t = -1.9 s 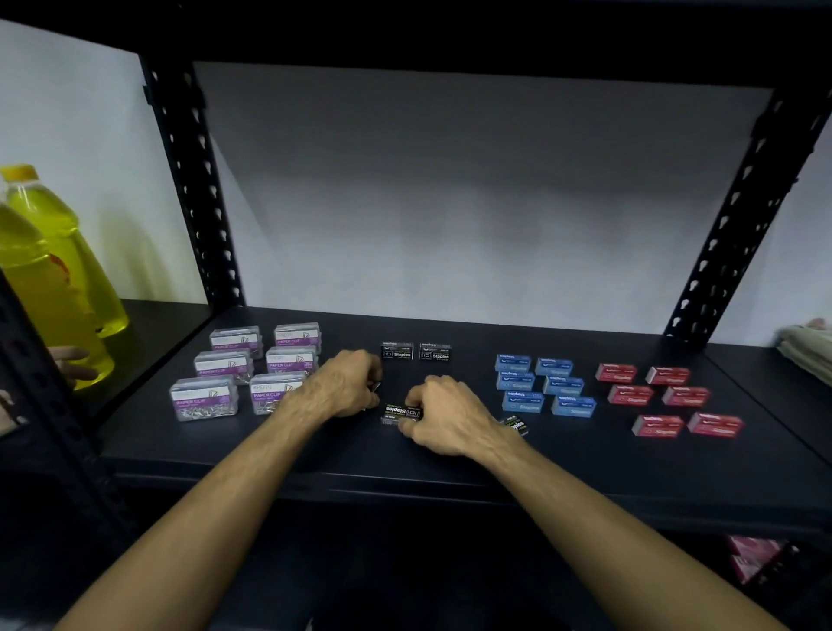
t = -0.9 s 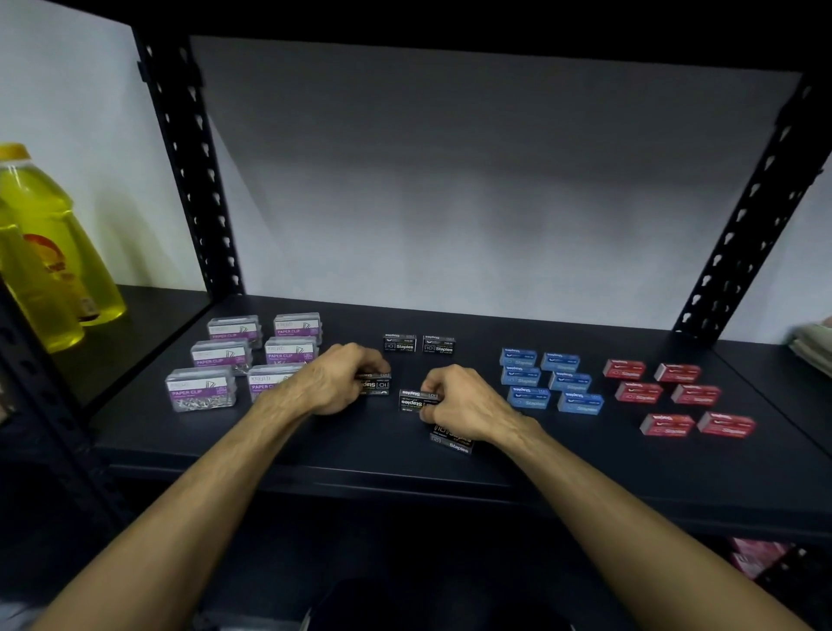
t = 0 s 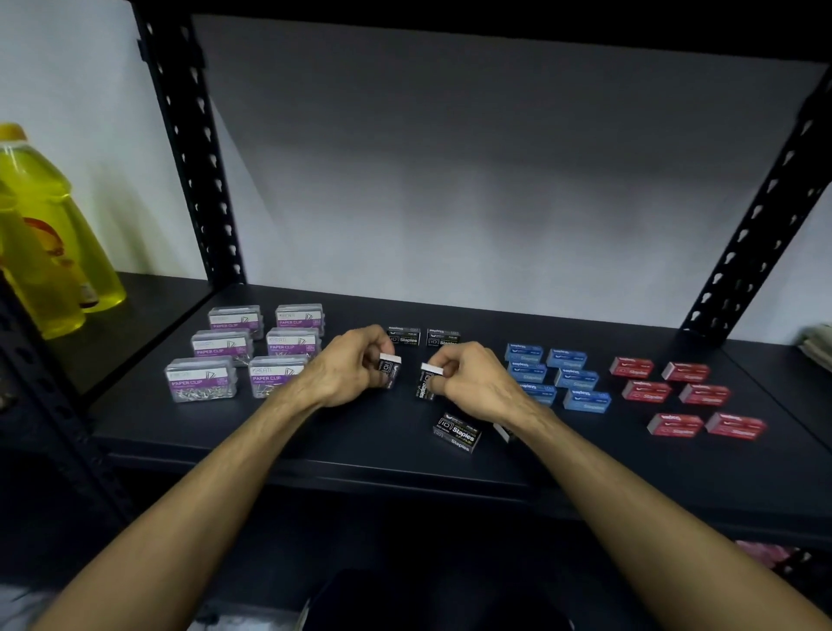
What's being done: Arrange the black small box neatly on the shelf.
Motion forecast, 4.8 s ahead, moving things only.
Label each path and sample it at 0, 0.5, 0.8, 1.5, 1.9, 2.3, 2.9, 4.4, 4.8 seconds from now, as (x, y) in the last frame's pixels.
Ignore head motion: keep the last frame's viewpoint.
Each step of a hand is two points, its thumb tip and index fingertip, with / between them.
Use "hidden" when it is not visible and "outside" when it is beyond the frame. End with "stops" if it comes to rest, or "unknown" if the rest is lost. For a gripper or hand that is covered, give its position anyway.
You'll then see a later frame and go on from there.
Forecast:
black staples box: (389, 371) (393, 377) (390, 380) (406, 352) stops
black staples box: (429, 381) (432, 368) (436, 384) (439, 353) stops
black staples box: (456, 432) (456, 432) (456, 432) (456, 432) (456, 432) (456, 432) (458, 433) (434, 402) (395, 375)
black staples box: (503, 432) (503, 432) (503, 432) (503, 432) (503, 432) (503, 432) (524, 435) (508, 419) (456, 375)
left hand: (381, 381)/(389, 363) (385, 384)/(386, 367) (386, 382)/(397, 368) (400, 351)/(409, 342) (401, 344)/(408, 328) (423, 360)/(427, 348) (459, 441)/(464, 417) (429, 402)/(440, 393) (389, 373)/(399, 368)
right hand: (429, 384)/(428, 380) (436, 383)/(433, 377) (441, 392)/(433, 381) (455, 356)/(442, 354) (459, 357)/(444, 338) (491, 353)/(479, 341) (528, 431)/(504, 405) (509, 422)/(495, 412) (461, 377)/(451, 362)

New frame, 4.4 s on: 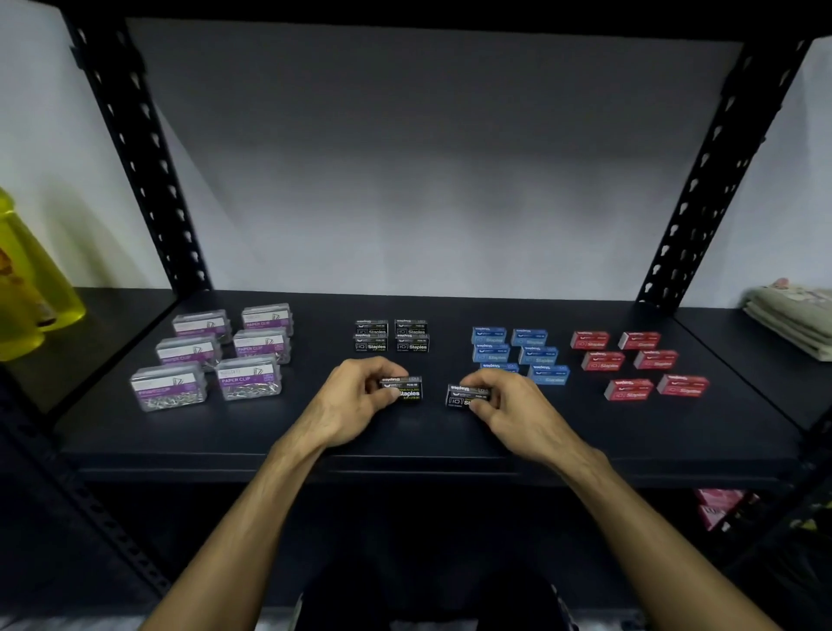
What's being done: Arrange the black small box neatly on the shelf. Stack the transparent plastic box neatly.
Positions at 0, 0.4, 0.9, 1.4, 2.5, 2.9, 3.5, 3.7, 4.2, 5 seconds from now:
black staples box: (402, 388) (363, 366) (365, 364) (355, 362) stops
black staples box: (467, 396) (419, 361) (411, 363) hidden (381, 354) stops
clear paper clip box: (169, 386) (169, 386) (169, 386) (169, 386) (207, 380) (233, 376) (231, 375) stops
clear paper clip box: (248, 377) (248, 377) (248, 377) (248, 377) (247, 375) (273, 373) stops
clear paper clip box: (189, 350) (189, 350) (189, 350) (189, 350) (189, 350) (189, 350) (189, 350) (189, 350) (194, 354) (234, 351)
left hand: (398, 389)/(407, 379) (358, 364)/(368, 359) (358, 361)/(366, 354) (317, 316)/(323, 301) (204, 375)/(213, 353) (230, 369)/(242, 345) (226, 368)/(240, 341) (207, 345)/(214, 321) (193, 332)/(201, 330) (232, 330)/(248, 332)
right hand: (474, 400)/(461, 392) (427, 362)/(418, 349) (421, 366)/(411, 355) (378, 343)/(381, 323) (252, 370)/(245, 346) (279, 368)/(271, 340) (275, 365)/(269, 338) (268, 346)/(270, 319) (249, 326)/(244, 324) (284, 331)/(270, 330)

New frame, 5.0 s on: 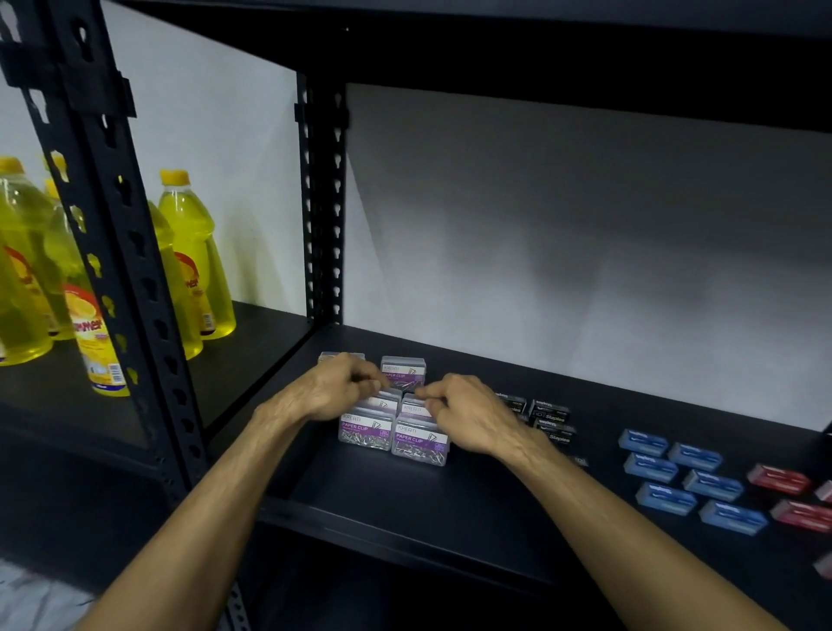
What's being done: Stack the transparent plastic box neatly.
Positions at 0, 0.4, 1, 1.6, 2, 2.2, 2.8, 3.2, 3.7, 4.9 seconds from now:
clear paper clip box: (341, 358) (341, 358) (341, 358) (341, 358) (341, 358) (341, 358) (357, 371) (370, 374) (385, 390) (385, 382)
clear paper clip box: (403, 372) (403, 372) (403, 372) (403, 372) (403, 372) (403, 372) (395, 372) (405, 378) (425, 395) (431, 392)
left hand: (378, 380)/(390, 384) (383, 386)/(391, 377) (370, 442)/(394, 398) (371, 442)/(397, 391) (380, 355)/(374, 323) (354, 330)/(352, 320) (361, 349)/(363, 350) (374, 355)/(382, 362) (391, 372)/(397, 382) (397, 412)/(393, 361)
right hand: (431, 394)/(413, 387) (404, 421)/(416, 380) (417, 449)/(417, 390) (415, 449)/(418, 384) (406, 396)/(418, 360) (409, 364)/(414, 340) (405, 363)/(398, 355) (418, 363)/(409, 360) (435, 382)/(426, 388) (404, 429)/(422, 369)

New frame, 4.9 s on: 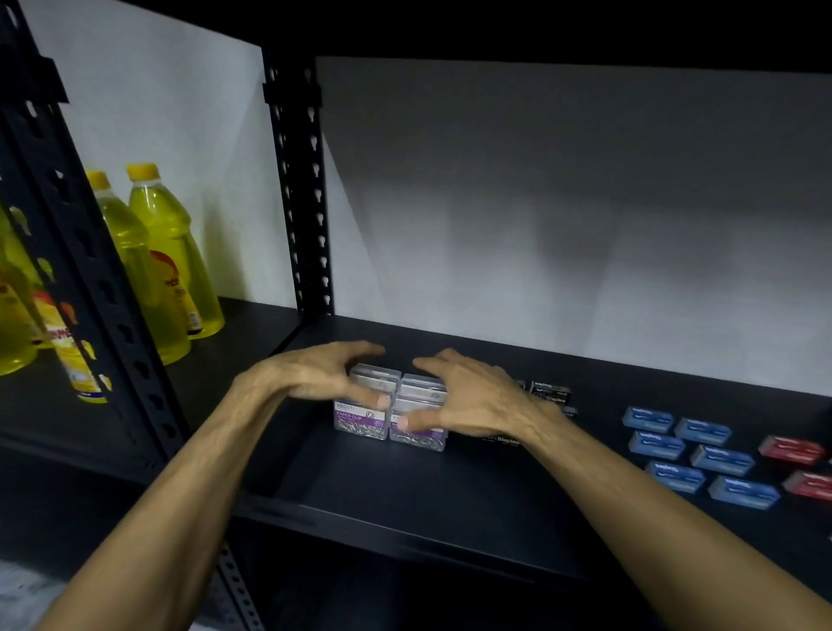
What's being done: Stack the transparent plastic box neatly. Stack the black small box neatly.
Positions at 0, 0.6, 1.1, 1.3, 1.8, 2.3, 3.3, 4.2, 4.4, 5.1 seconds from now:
black staples box: (512, 407) (512, 407) (512, 407) (512, 407) (512, 407) (515, 407) (524, 408) (523, 411) (528, 421) (531, 439)
black staples box: (567, 411) (567, 411) (567, 411) (567, 411) (567, 411) (567, 411) (559, 413) (549, 414) (556, 425) (562, 444)
black staples box: (503, 438) (503, 438) (503, 438) (503, 438) (511, 434) (524, 445) (519, 453) stops
black staples box: (573, 447) (573, 447) (573, 447) (573, 447) (568, 447) (559, 453) (566, 463) stops
clear paper clip box: (417, 429) (417, 431) (444, 438) stops
clear paper clip box: (421, 394) (421, 396) (443, 407) stops
left hand: (388, 404)/(385, 350) (366, 431)/(392, 367) (421, 349)/(415, 293) (496, 386)/(499, 360) (511, 432)/(512, 425) (533, 448)/(538, 437) (537, 398)/(534, 386) (519, 403)/(525, 405) (526, 414)/(532, 414) (529, 428)/(536, 427)
right hand: (396, 421)/(414, 357) (410, 440)/(417, 376) (467, 379)/(472, 347) (528, 390)/(525, 371) (564, 446)/(556, 425) (560, 447)/(548, 433) (566, 413)/(563, 394) (552, 403)/(543, 410) (560, 411)/(553, 427) (571, 430)/(565, 452)

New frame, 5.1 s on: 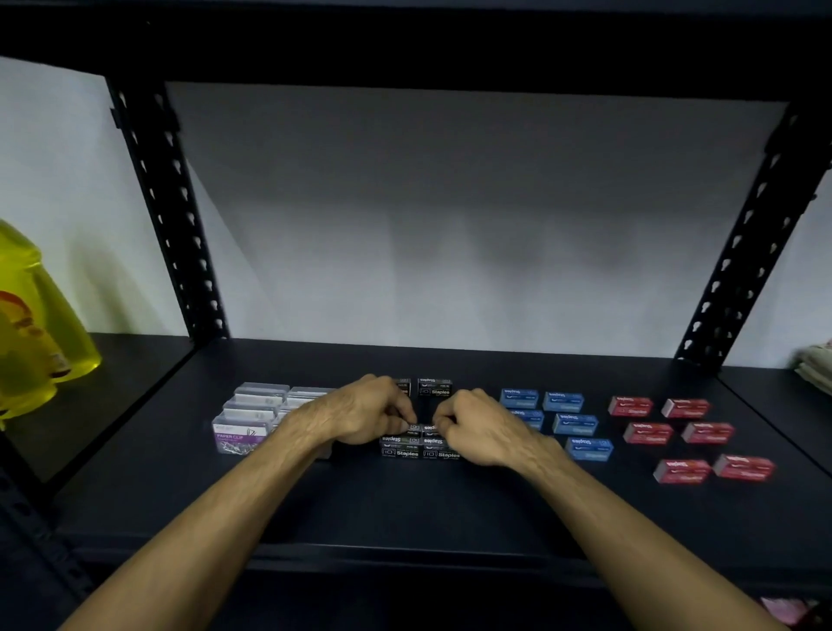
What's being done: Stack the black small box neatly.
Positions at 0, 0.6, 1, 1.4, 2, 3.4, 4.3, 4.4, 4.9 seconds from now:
black staples box: (400, 386) (400, 386) (400, 386) (401, 386) (400, 388) (412, 421) stops
black staples box: (434, 386) (434, 386) (434, 386) (431, 386) (427, 387) (435, 421) stops
left hand: (406, 422)/(416, 420) (407, 452)/(416, 432) (409, 451)/(415, 433) (403, 383)/(403, 369) (395, 378)/(401, 379) (407, 410)/(417, 411) (417, 449)/(417, 420) (411, 458)/(418, 419) (405, 452)/(414, 424)
right hand: (443, 418)/(438, 440) (438, 451)/(435, 445) (435, 452)/(432, 443) (438, 386)/(436, 360) (439, 382)/(423, 368) (452, 412)/(442, 425) (425, 448)/(427, 430) (428, 458)/(425, 432) (432, 456)/(422, 430)

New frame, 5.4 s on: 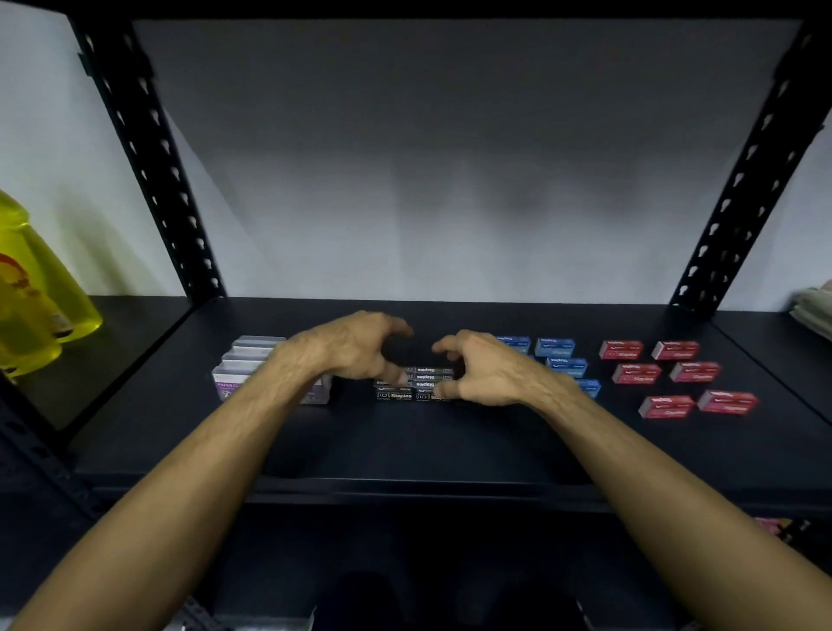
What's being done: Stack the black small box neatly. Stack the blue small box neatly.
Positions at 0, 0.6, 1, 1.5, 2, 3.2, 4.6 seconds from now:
blue staples box: (588, 388) (588, 388) (576, 390) (567, 390) (564, 391) (562, 393) (546, 396)
blue staples box: (521, 364) (521, 364) (521, 364) (521, 364) (521, 364) (523, 367) (515, 382)
blue staples box: (567, 367) (567, 367) (567, 367) (567, 367) (567, 367) (551, 367) (555, 384)
left hand: (405, 377)/(410, 327) (527, 369)/(526, 351) (528, 390)/(529, 383) (532, 388)/(530, 384) (535, 389)/(531, 378) (524, 360)/(526, 362) (524, 395)/(531, 382)
right hand: (434, 389)/(432, 343) (555, 372)/(551, 349) (576, 390)/(564, 367) (573, 388)/(557, 369) (564, 390)/(553, 372) (556, 352)/(540, 354) (559, 397)/(537, 379)

